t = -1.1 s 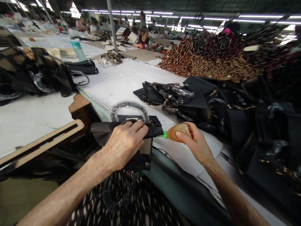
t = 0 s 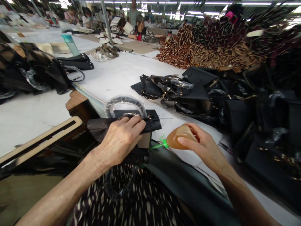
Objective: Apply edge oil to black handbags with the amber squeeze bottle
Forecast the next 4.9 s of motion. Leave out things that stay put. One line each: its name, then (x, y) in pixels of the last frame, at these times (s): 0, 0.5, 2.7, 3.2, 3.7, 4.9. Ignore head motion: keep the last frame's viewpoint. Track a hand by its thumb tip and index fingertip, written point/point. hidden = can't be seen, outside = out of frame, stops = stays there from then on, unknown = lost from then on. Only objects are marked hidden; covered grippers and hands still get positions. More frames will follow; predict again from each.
black handbag with wrapped handles: (124, 139) (125, 137) (127, 129) (125, 134) (123, 137) (128, 122)
amber squeeze bottle with green nozzle: (180, 137) (182, 144) hidden hidden (187, 161) hidden
left hand: (140, 132)/(142, 128) (142, 130)/(143, 127) (141, 131)/(144, 124) (137, 131)/(143, 125) (140, 128)/(142, 126) (144, 126)/(142, 121)
right hand: (179, 137)/(181, 129) (182, 143)/(182, 137) unknown

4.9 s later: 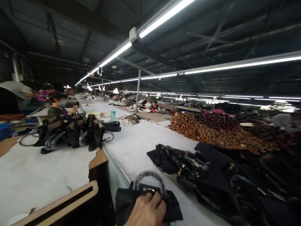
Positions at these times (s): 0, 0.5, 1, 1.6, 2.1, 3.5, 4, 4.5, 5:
black handbag with wrapped handles: (147, 207) (147, 205) (142, 220) (141, 221) (136, 183) outside (194, 202) (184, 210) (175, 208)
amber squeeze bottle with green nozzle: hidden hidden outside outside outside (220, 180) (211, 176) (248, 186) (218, 181)
left hand: (164, 219)/(162, 210) (163, 218)/(162, 208) (159, 194)/(158, 191) (155, 191)/(156, 185) (147, 165)/(146, 162) unknown

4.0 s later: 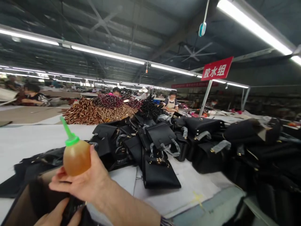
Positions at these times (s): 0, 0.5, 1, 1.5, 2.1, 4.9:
black handbag with wrapped handles: (49, 204) outside outside outside outside hidden
amber squeeze bottle with green nozzle: (77, 157) (93, 147) (76, 159) (76, 153) (69, 154) hidden
right hand: (100, 157)/(64, 163) (102, 141)/(82, 153) (87, 145)/(70, 156) (87, 141)/(68, 153) (78, 141)/(61, 150) unknown

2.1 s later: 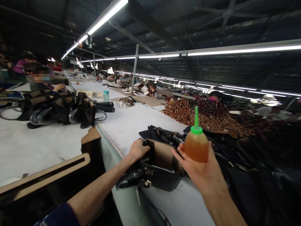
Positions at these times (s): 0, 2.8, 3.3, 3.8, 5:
black handbag with wrapped handles: (153, 166) (114, 188) (113, 195) (105, 224) (98, 225)
amber squeeze bottle with green nozzle: (196, 145) hidden hidden (208, 197) (189, 188)
left hand: (148, 148)/(146, 148) (139, 163)/(138, 163) (138, 166)/(137, 166) (138, 173)/(136, 175) (136, 177)/(134, 178)

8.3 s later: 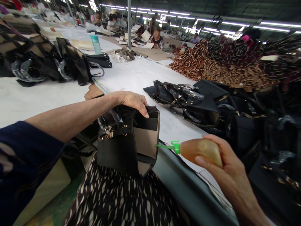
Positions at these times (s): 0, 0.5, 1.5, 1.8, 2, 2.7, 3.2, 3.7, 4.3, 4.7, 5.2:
black handbag with wrapped handles: (127, 142) (130, 134) (141, 112) (141, 111) (140, 112) (140, 115) (139, 124) (137, 128) (136, 133) (135, 133) (134, 135)
amber squeeze bottle with green nozzle: (199, 153) (196, 156) (193, 132) (189, 127) (187, 127) (187, 127) (187, 131) (187, 133) (188, 135) (187, 137) (187, 143)
left hand: (147, 118)/(146, 118) (147, 113)/(145, 113) (163, 110)/(158, 107) (161, 108)/(157, 105) (161, 110)/(158, 107) (160, 111)/(157, 109) (157, 119)/(155, 117) (153, 127)/(154, 123) (150, 132)/(153, 126) stops
right hand: (195, 154)/(203, 139) (194, 158)/(199, 143) (197, 130)/(198, 126) (189, 126)/(195, 121) (186, 126)/(193, 121) (186, 126)/(190, 121) (187, 130)/(189, 125) (188, 131)/(190, 127) (189, 132)/(189, 130) (188, 134)/(187, 132) (188, 139)/(187, 135)

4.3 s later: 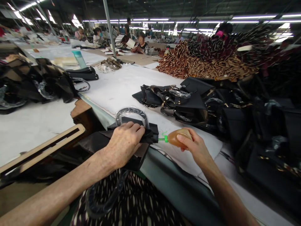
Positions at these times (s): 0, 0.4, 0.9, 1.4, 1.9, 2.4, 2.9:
amber squeeze bottle with green nozzle: (179, 138) (178, 141) (178, 147) (177, 155) (178, 164) (180, 167) (178, 170)
right hand: (179, 135)/(179, 133) (178, 137)/(178, 135) (177, 144)/(177, 139) (177, 152)/(176, 146) (179, 160)/(175, 155) (181, 162)/(175, 159) (179, 164)/(173, 162)

